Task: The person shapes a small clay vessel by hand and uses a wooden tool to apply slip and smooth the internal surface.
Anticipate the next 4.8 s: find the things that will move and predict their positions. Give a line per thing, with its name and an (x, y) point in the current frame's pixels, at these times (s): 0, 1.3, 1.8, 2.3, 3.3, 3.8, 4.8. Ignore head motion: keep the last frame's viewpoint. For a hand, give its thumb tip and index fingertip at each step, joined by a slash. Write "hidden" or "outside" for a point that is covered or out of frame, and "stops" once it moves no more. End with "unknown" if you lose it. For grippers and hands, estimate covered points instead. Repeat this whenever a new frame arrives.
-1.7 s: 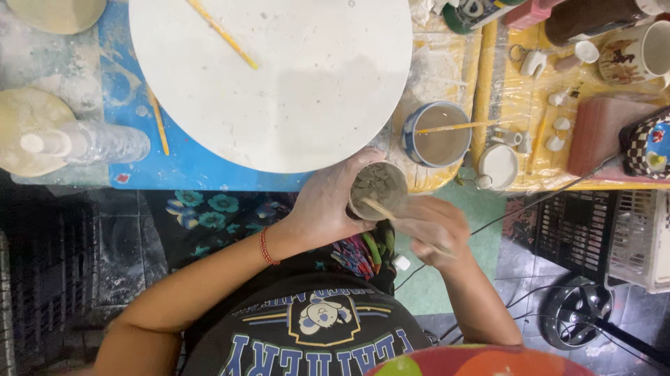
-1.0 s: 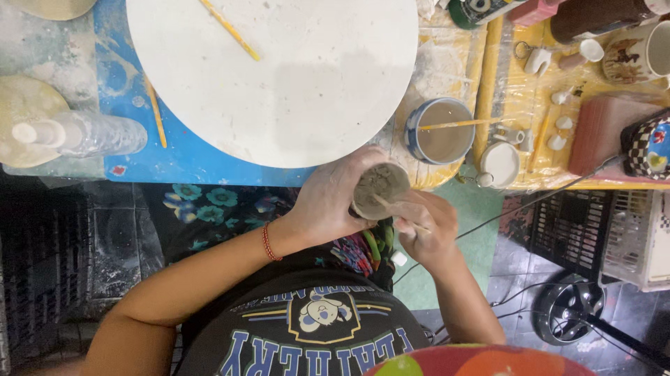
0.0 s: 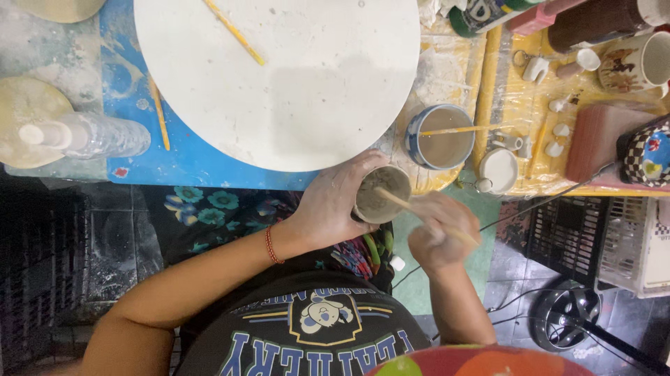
flat wooden stirring stick: (425, 216) (400, 197) (421, 215) (408, 203) (438, 192) (423, 197) (412, 219)
right hand: (424, 205)/(420, 205) (396, 187)/(395, 187) (419, 227)/(415, 207) (401, 214)/(410, 195) (455, 190)/(440, 185) (444, 189)/(426, 193) (428, 210)/(420, 213)

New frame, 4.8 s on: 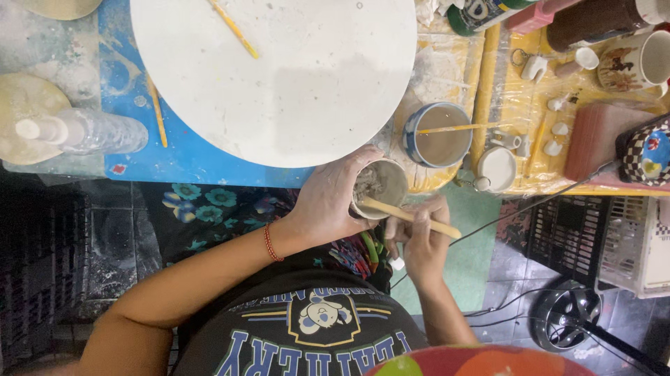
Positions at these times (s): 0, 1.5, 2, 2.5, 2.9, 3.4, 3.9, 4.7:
flat wooden stirring stick: (409, 217) (407, 208) (414, 178) (402, 197) (416, 195) (402, 185) (426, 207) (414, 197)
right hand: (425, 209)/(417, 211) (407, 189)/(411, 200) (409, 151)/(417, 178) (457, 194)/(428, 228) (495, 174)/(461, 210) (436, 185)/(419, 218) (500, 220)/(452, 242) (452, 229)/(434, 237)

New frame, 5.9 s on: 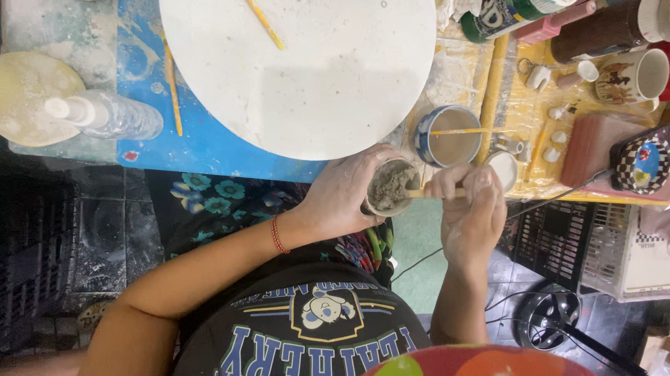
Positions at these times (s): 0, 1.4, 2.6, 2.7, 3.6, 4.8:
flat wooden stirring stick: (445, 193) (409, 209) (426, 202) (429, 204) (424, 211) (422, 207)
left hand: (390, 218)/(397, 154) (388, 215)/(389, 152) (390, 212)/(389, 144) stops
right hand: (491, 177)/(468, 197) (407, 214)/(410, 206) (433, 227)/(425, 207) (441, 233)/(430, 210) (419, 226)/(426, 212) (420, 225)/(428, 215)

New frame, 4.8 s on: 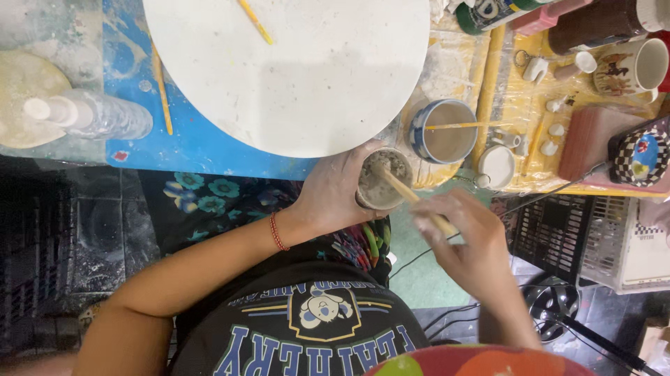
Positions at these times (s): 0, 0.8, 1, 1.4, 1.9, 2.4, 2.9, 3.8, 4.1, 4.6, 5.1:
flat wooden stirring stick: (419, 203) (447, 198) (435, 210) (411, 205) (407, 206) (434, 175) (434, 196) (428, 204) (450, 184) (407, 200) (414, 192)
right hand: (416, 220)/(424, 211) (514, 223)/(481, 219) (480, 264)/(454, 256) (425, 253)/(412, 255) (458, 236)/(438, 247) (462, 157)/(449, 189) (466, 175)/(451, 182) (438, 210)/(429, 197) (467, 177)/(464, 183) (392, 196)/(408, 195) (406, 188)/(418, 186)

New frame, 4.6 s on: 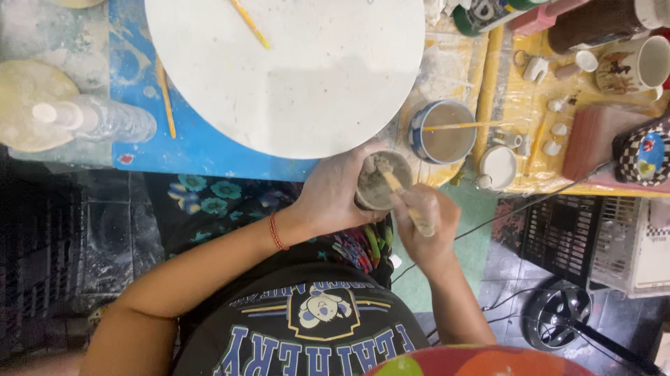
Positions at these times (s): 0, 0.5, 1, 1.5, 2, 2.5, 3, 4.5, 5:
flat wooden stirring stick: (406, 202) (414, 193) (449, 219) (399, 210) (420, 217) (396, 208) (405, 196) (430, 179) (416, 205)
right hand: (392, 197)/(407, 197) (406, 190)/(418, 188) (447, 210)/(446, 203) (392, 202)/(398, 202) (420, 213)/(424, 209) (387, 202)/(414, 204) (402, 191)/(405, 190) (437, 175)/(424, 176) (420, 203)/(415, 196)

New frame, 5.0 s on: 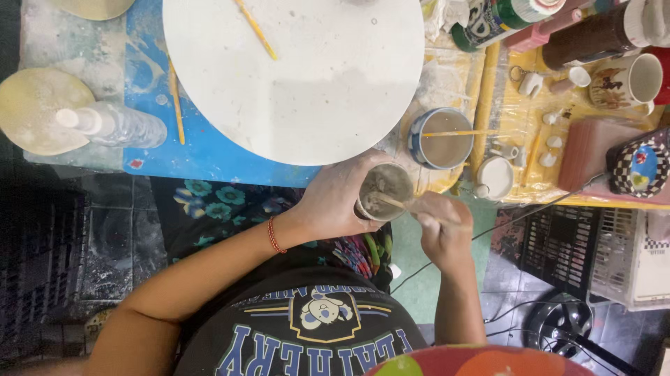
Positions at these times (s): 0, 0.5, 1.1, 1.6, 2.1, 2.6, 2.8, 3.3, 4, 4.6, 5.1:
flat wooden stirring stick: (419, 212) (416, 206) (427, 202) (437, 199) (433, 209) (401, 214) (410, 206) (423, 195) (424, 185) (424, 194) (421, 193)
right hand: (423, 210)/(418, 203) (408, 202)/(401, 202) (420, 194)/(414, 196) (436, 189)/(427, 196) (423, 217)/(448, 216) (402, 220)/(412, 219) (416, 213)/(433, 206) (445, 206)/(445, 195) (464, 191)/(478, 191) (495, 215)/(501, 210) (399, 184)/(407, 182)

